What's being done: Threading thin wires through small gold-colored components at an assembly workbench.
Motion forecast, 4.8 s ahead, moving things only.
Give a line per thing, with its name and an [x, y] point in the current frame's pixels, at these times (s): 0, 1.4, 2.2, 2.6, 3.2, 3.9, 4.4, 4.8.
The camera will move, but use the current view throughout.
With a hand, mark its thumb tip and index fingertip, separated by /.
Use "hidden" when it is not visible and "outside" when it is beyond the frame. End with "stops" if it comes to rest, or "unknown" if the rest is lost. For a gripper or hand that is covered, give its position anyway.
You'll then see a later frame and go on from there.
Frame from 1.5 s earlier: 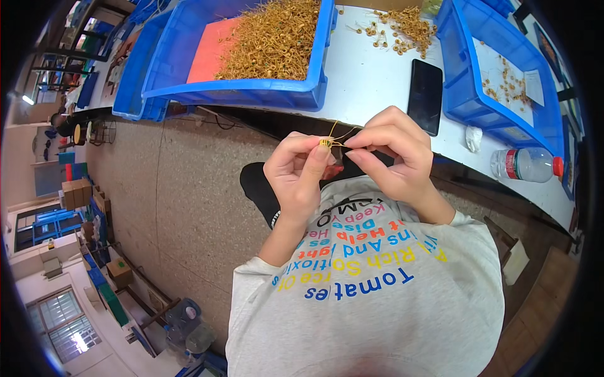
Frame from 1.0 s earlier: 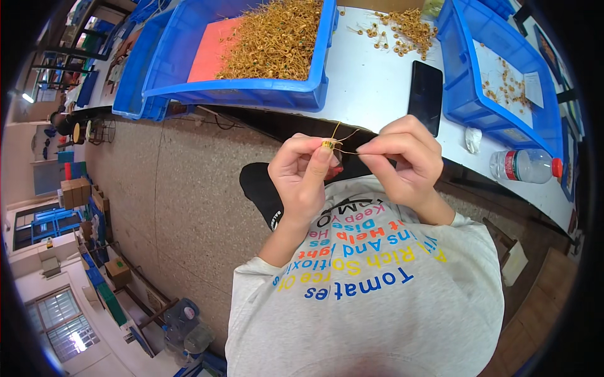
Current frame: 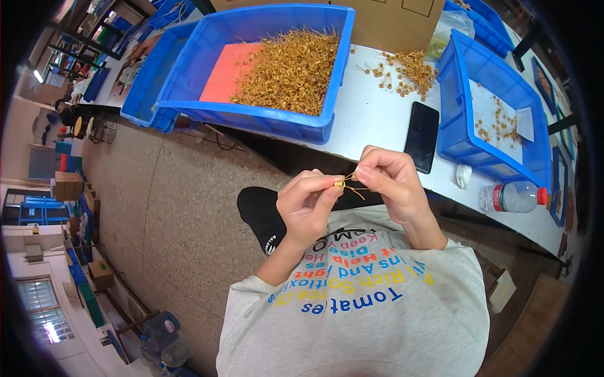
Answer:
small gold wire-wound ring coil: hidden hidden hidden [400, 82] [342, 148] [351, 155] [346, 156] [345, 162]
left hand: [340, 189]/[340, 181] [356, 189]/[362, 184] [359, 188]/[365, 185] [353, 171]/[359, 172] [338, 152]/[352, 159] [349, 163]/[355, 168] [341, 160]/[351, 161] [338, 168]/[345, 166]
right hand: [358, 171]/[357, 175] [398, 92]/[401, 90] [401, 87]/[403, 88] [401, 93]/[398, 93] [366, 148]/[364, 145] [365, 151]/[361, 142] [365, 151]/[361, 147] [363, 153]/[363, 151]

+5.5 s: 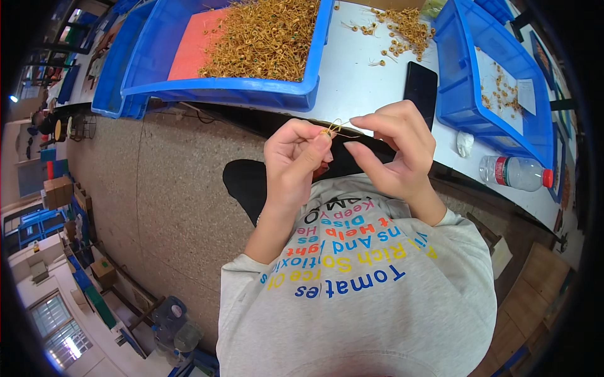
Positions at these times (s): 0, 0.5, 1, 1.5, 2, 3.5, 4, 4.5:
small gold wire-wound ring coil: [326, 133] [329, 133] [325, 136] [327, 140] [339, 142] [339, 149] [343, 152] [343, 158]
left hand: [320, 139]/[317, 132] [329, 143]/[325, 137] [324, 148]/[319, 139] [325, 150]/[319, 141] [337, 154]/[335, 145] [342, 160]/[338, 149] [343, 160]/[341, 151] [344, 166]/[342, 159]
right hand: [355, 136]/[353, 126] [350, 148]/[348, 140] [354, 150]/[356, 147] [365, 158]/[361, 132] [365, 151]/[362, 134] [366, 145]/[363, 140] [371, 160]/[367, 152] [369, 171]/[371, 169]

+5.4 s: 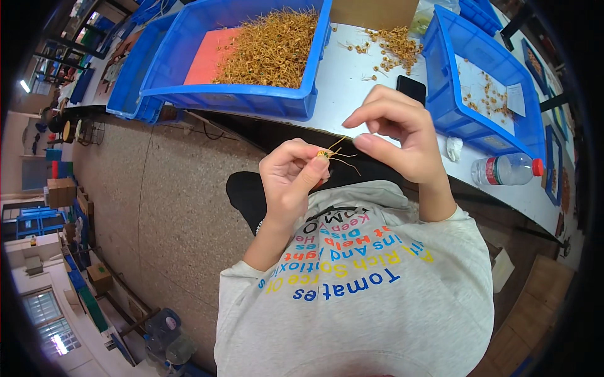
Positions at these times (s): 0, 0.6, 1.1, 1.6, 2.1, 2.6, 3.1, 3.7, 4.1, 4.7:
small gold wire-wound ring coil: [324, 155] [326, 151] [286, 12] hidden hidden hidden hidden hidden hidden hidden
small gold wire-wound ring coil: [374, 77] [374, 77] [374, 77] [374, 77] [355, 103] [329, 138] [313, 130] [335, 137] [334, 141] [314, 134]
left hand: [323, 163]/[321, 156] [328, 161]/[327, 150] [324, 147]/[331, 137] [329, 156]/[336, 151] [337, 157]/[344, 156] [325, 141]/[340, 143] [315, 138]/[319, 134] [330, 144]/[334, 138] [330, 147]/[335, 139] [307, 142]/[305, 133]
right hand: [356, 145]/[353, 139] [338, 139]/[341, 140] [290, 17]/[296, 17] [370, 57]/[372, 48] [372, 83]/[374, 79] [332, 136]/[329, 135] [331, 131]/[330, 126] [336, 127]/[336, 123] [334, 127]/[334, 124] [334, 135]/[335, 133]

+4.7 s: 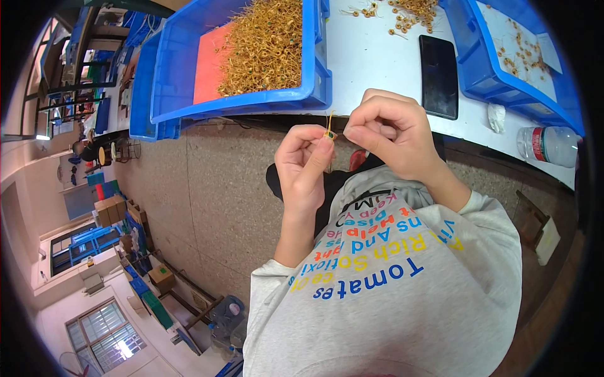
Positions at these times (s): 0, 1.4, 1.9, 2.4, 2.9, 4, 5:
small gold wire-wound ring coil: [329, 136] [337, 151] [336, 146] [344, 159] [337, 159] [337, 171] [333, 168]
left hand: [325, 143]/[322, 133] [333, 161]/[329, 149] [333, 153]/[328, 143] [343, 167]/[339, 159] [334, 168]/[330, 157] [340, 173]/[336, 165] [337, 173]/[333, 166]
right hand: [352, 134]/[353, 132] [359, 130]/[356, 131] [356, 144]/[357, 142] [358, 138]/[356, 140] [369, 139]/[368, 136] [361, 173]/[359, 167] [345, 178]/[337, 157]

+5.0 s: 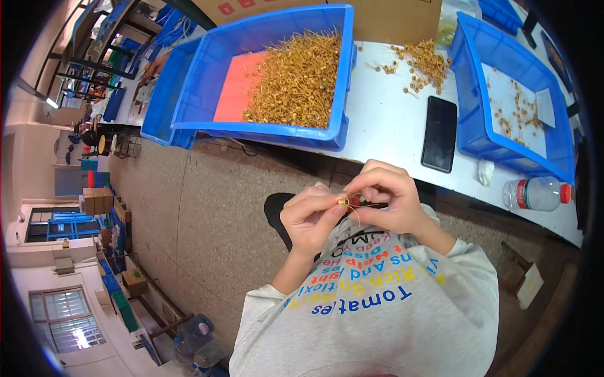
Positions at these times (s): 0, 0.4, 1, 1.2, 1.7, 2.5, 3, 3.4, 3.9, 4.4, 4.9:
small gold wire-wound ring coil: [343, 202] [336, 189] hidden hidden hidden hidden hidden hidden hidden hidden hidden
small gold wire-wound ring coil: [377, 68] [377, 68] [377, 68] [377, 68] [380, 72] [384, 79] [405, 170] [403, 187] [402, 198] [399, 204] [402, 207]
left hand: [344, 207]/[343, 200] [336, 198]/[337, 188] [367, 208]/[370, 199] [365, 213]/[367, 203] [359, 220]/[356, 206] [363, 221]/[367, 207] [402, 186]/[408, 190] [398, 195]/[405, 200] [398, 205]/[407, 209] [394, 206]/[404, 210] [399, 213]/[404, 211]
right hand: [351, 212]/[347, 193] [341, 198]/[337, 186] [317, 21]/[323, 16] [331, 19]/[335, 12] [379, 70]/[379, 70] [390, 84]/[386, 85] [410, 168]/[402, 163] [418, 182]/[415, 176] [405, 195]/[401, 190] [404, 198]/[402, 194] [408, 199]/[407, 193]

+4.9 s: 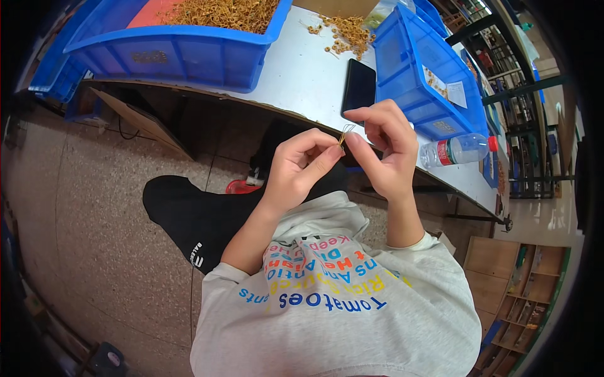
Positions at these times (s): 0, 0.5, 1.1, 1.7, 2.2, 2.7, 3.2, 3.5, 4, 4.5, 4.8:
small gold wire-wound ring coil: [341, 144] [339, 144] [335, 141] [336, 145] [333, 144] [337, 160] [345, 163] [347, 166] [340, 155] [334, 145] [335, 145]
left hand: [337, 153]/[341, 152] [338, 153]/[337, 156] [332, 152]/[331, 156] [329, 152]/[333, 155] [325, 151]/[330, 149] [323, 162]/[331, 165] [330, 164]/[336, 172] [331, 167]/[336, 177] [328, 161]/[338, 161] [324, 152]/[328, 152] [325, 153]/[328, 153]
right hand: [351, 132]/[351, 123] [354, 130]/[355, 128] [348, 132]/[352, 131] [349, 142]/[352, 141] [348, 151]/[351, 151] [357, 147]/[359, 141] [354, 153]/[356, 149] [357, 153]/[356, 151] [347, 145]/[346, 143] [345, 156]/[348, 146] [346, 162]/[348, 151]

